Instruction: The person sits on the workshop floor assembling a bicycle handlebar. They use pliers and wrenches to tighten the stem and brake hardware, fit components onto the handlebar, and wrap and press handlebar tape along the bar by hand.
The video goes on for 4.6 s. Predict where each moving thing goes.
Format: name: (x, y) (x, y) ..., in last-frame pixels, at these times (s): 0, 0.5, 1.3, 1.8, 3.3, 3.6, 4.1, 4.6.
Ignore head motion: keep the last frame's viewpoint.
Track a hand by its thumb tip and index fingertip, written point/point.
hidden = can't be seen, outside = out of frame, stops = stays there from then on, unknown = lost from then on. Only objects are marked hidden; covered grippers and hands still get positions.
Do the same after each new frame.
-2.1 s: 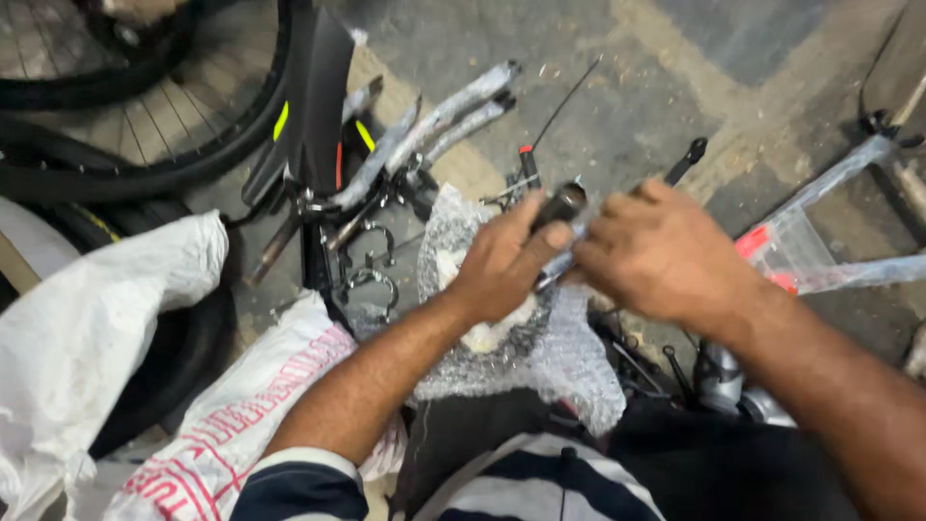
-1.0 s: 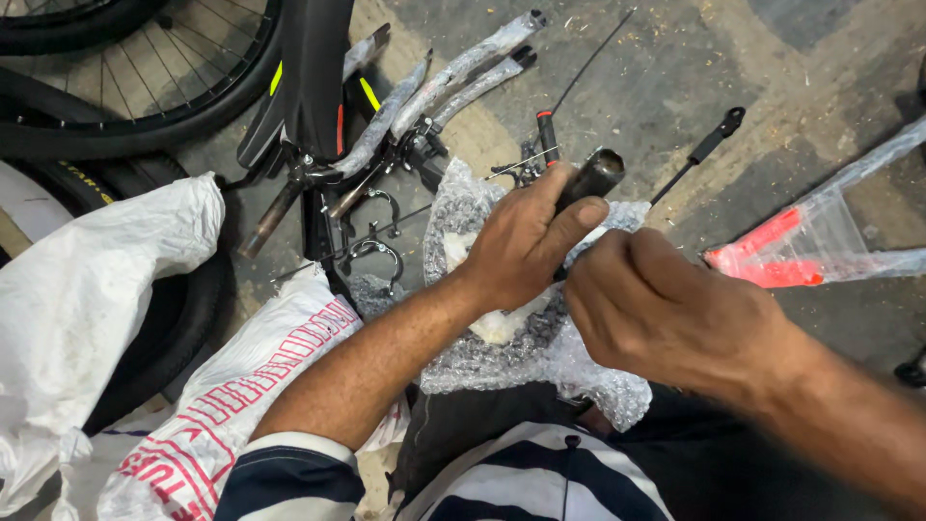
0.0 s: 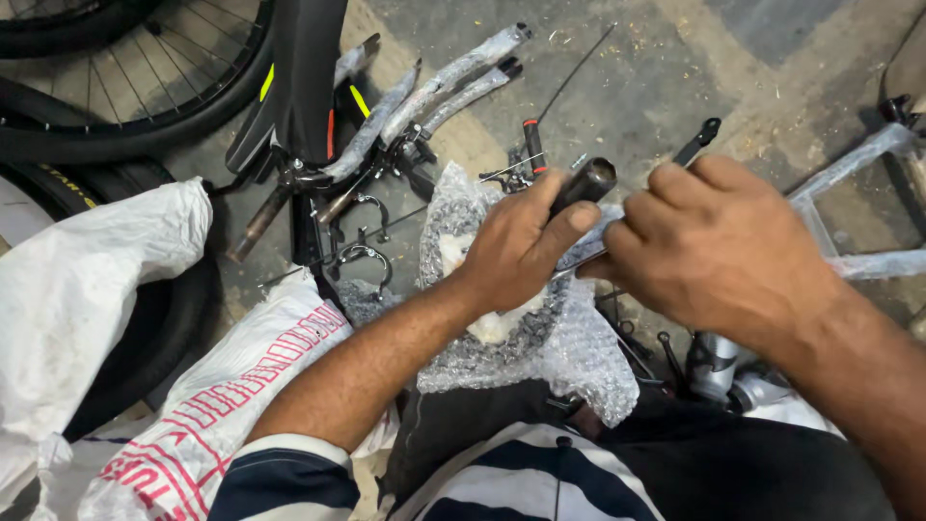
bubble-wrapped saddle with orange marks and seat post: (518, 318) (512, 317) (544, 352) (531, 404) (512, 380) (509, 370) (513, 377) (517, 384)
silver open-end wrench: (582, 262) (569, 274) (776, 304) (609, 395) (595, 398) (600, 389) (605, 379) (600, 394)
left hand: (589, 212)/(574, 200) (594, 221)/(576, 201) (635, 257)/(587, 263) (653, 325)/(615, 338) (622, 280)/(608, 344) (654, 289)/(617, 348) (646, 292)/(613, 349) (631, 268)/(610, 333)
right hand: (614, 289)/(652, 252) (634, 274)/(662, 278) (764, 309)/(775, 307) (676, 420)/(674, 397) (645, 424)/(663, 419) (611, 414)/(636, 411) (595, 390)/(606, 376) (645, 413)/(657, 405)

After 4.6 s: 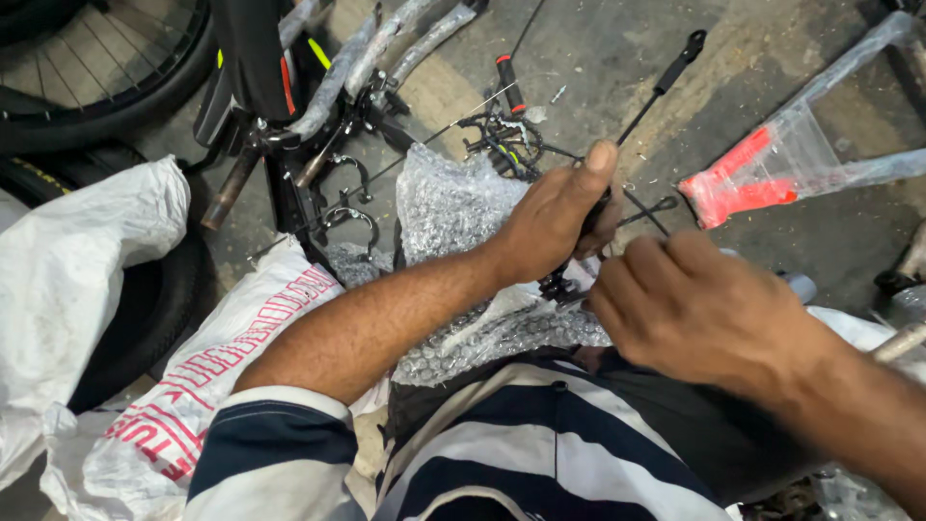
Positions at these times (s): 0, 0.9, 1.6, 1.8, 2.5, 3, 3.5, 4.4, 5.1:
silver open-end wrench: (579, 297) (622, 293) (596, 287) (577, 300) (590, 291) (606, 286) (574, 300) (568, 295) (587, 295)
left hand: (595, 152)/(586, 236) (593, 164)/(591, 240) (596, 189)/(574, 264) (601, 206)/(585, 256) (597, 193)/(570, 267) (604, 173)/(586, 251) (587, 198)/(572, 257) (590, 193)/(567, 257) (604, 200)/(580, 271)
right hand: (625, 309)/(636, 298) (624, 306)/(642, 289) (614, 304)/(637, 268) (562, 289)/(570, 282) (590, 310)/(618, 278) (623, 306)/(661, 273) (556, 303)/(566, 302) (559, 295)/(572, 289) (586, 313)/(625, 272)

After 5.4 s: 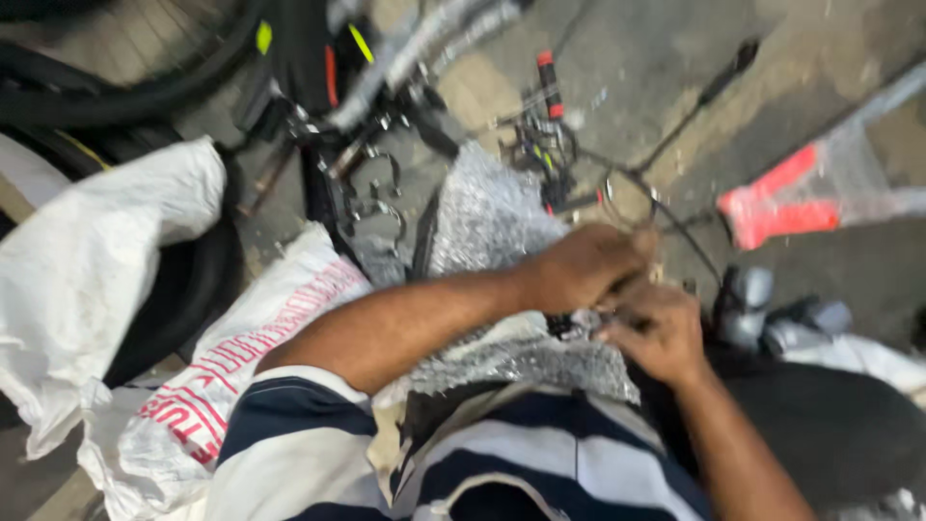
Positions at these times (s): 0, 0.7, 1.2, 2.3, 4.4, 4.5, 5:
bubble-wrapped saddle with orange marks and seat post: (506, 311) (299, 256) (296, 249) (359, 192) stops
bubble-wrapped saddle with white underside: (376, 263) (376, 263) (376, 263) hidden (445, 224) (442, 224) (507, 221)
silver open-end wrench: (600, 318) (569, 277) hidden (574, 281) (595, 285) (595, 285) hidden
left hand: (659, 236)/(618, 295) (339, 167)/(318, 178) (307, 189)/(292, 165) (424, 291)/(426, 271) (406, 233)/(375, 223) (402, 240)/(369, 233) (470, 238)/(434, 191)
right hand: (592, 324)/(605, 307) (563, 285)/(568, 277) (576, 309)/(575, 301) (566, 299)/(571, 284) (828, 341)/(846, 311) (736, 290)/(733, 262) (531, 333)/(527, 324)

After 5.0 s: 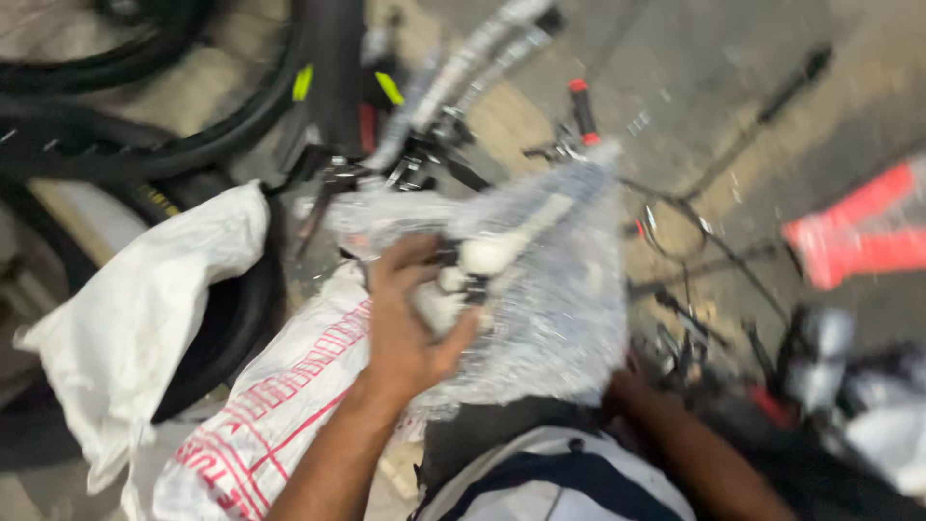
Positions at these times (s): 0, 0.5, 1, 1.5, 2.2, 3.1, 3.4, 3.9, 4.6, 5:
bubble-wrapped saddle with white underside: (514, 289) (539, 260) (563, 269) (581, 270) (571, 272) (574, 269) (562, 280) (543, 286) (507, 315) (510, 308)
black seat post tube: hidden hidden hidden hidden outside (621, 297) (620, 273) (563, 268) (500, 216) (453, 208)
left hand: (476, 306)/(436, 262) (524, 294)/(453, 230) (554, 312)/(487, 240) (576, 320)/(536, 254) (561, 311)/(526, 246) (579, 321)/(556, 239) (557, 319)/(536, 235) (539, 315)/(522, 230) (506, 256)/(527, 215) (462, 238)/(473, 226)
right hand: (564, 374)/(561, 362) (555, 380)/(545, 353) (634, 389)/(613, 348) (875, 247)/(854, 230) outside (666, 346)/(622, 297) (640, 308)/(610, 252) (567, 300)/(572, 260) (497, 226)/(518, 69) (703, 251)/(713, 248)

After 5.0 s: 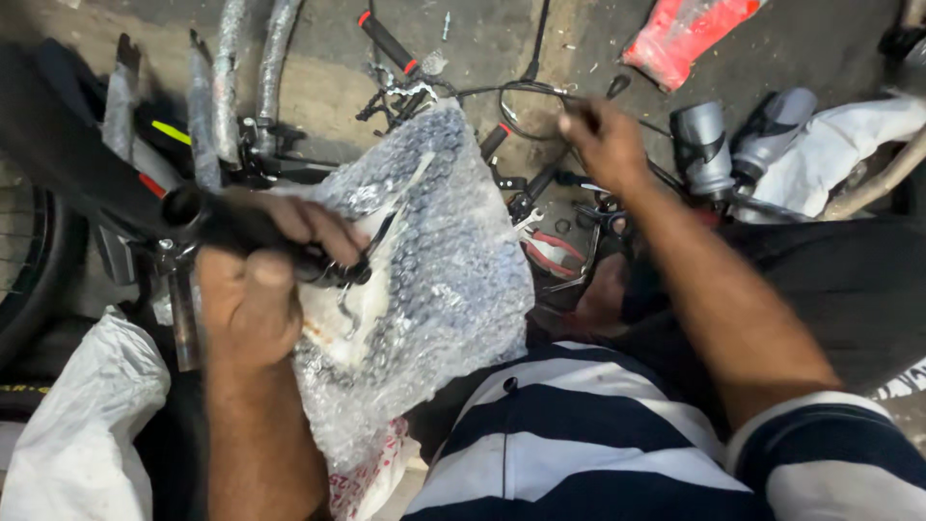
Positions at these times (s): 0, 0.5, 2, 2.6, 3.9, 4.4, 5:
bubble-wrapped saddle with white underside: (398, 282) (392, 274) (409, 260) (406, 266) (410, 261) (417, 259) (416, 265)
black seat post tube: (253, 236) (296, 185) (344, 114) (351, 119) (351, 112) (389, 108) (381, 108)
silver open-end wrench: (527, 221) hidden (452, 138) (435, 168) (451, 149) (432, 178) (443, 164)
left hand: (274, 264)/(299, 236) (304, 187)/(334, 184) (345, 121)/(370, 108) (350, 137)/(372, 105) (342, 128)/(374, 102) (383, 127)/(370, 91) (375, 137)/(378, 97)
right hand: (556, 113)/(563, 105) (450, 230)/(446, 218) (487, 150)/(465, 130) (461, 184)/(446, 173) (469, 161)/(460, 135) (409, 186)/(407, 156) (458, 167)/(464, 147)

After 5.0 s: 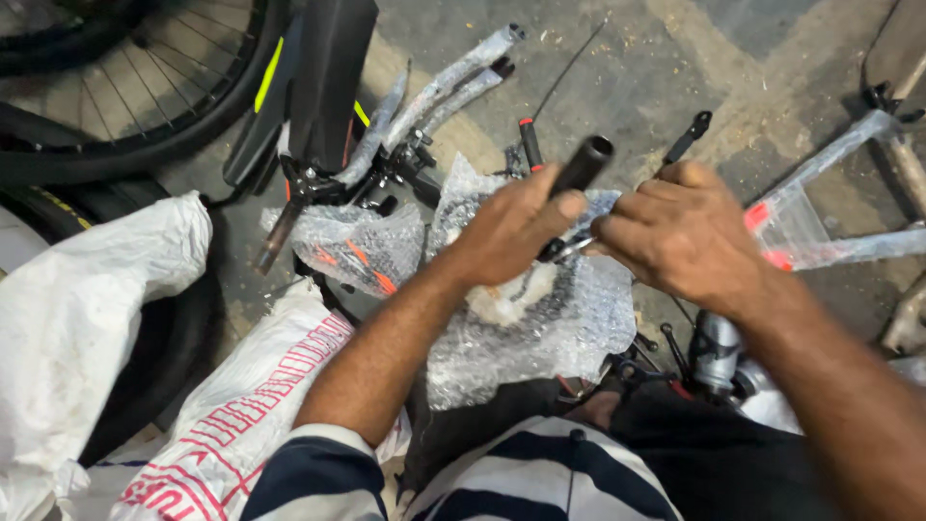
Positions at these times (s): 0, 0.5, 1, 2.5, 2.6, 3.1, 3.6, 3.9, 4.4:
bubble-wrapped saddle with white underside: (524, 300) (530, 292) (524, 294) (499, 324) (496, 324) (500, 327) (495, 314) (486, 307) (491, 317)
black seat post tube: (573, 185) (564, 176) (566, 187) (547, 236) (526, 231) (557, 229) (543, 227) (528, 226) (528, 218)
silver open-end wrench: (582, 243) (574, 240) (642, 244) (583, 282) (589, 274) (576, 291) (579, 271) (570, 275) (568, 272)
left hand: (570, 199)/(564, 178) (570, 191)/(562, 186) (594, 227)/(578, 176) (553, 236)/(565, 241) (544, 228)/(561, 230) (577, 218)/(577, 226) (556, 223)/(569, 231) (546, 218)/(553, 231) (526, 215)/(550, 221)
right hand: (595, 250)/(610, 240) (634, 239)/(622, 231) (647, 258)/(656, 247) (612, 290)/(634, 272) (584, 284)/(617, 265) (630, 293)/(621, 275) (636, 263)/(646, 244) (569, 269)/(583, 262) (628, 263)/(636, 250)

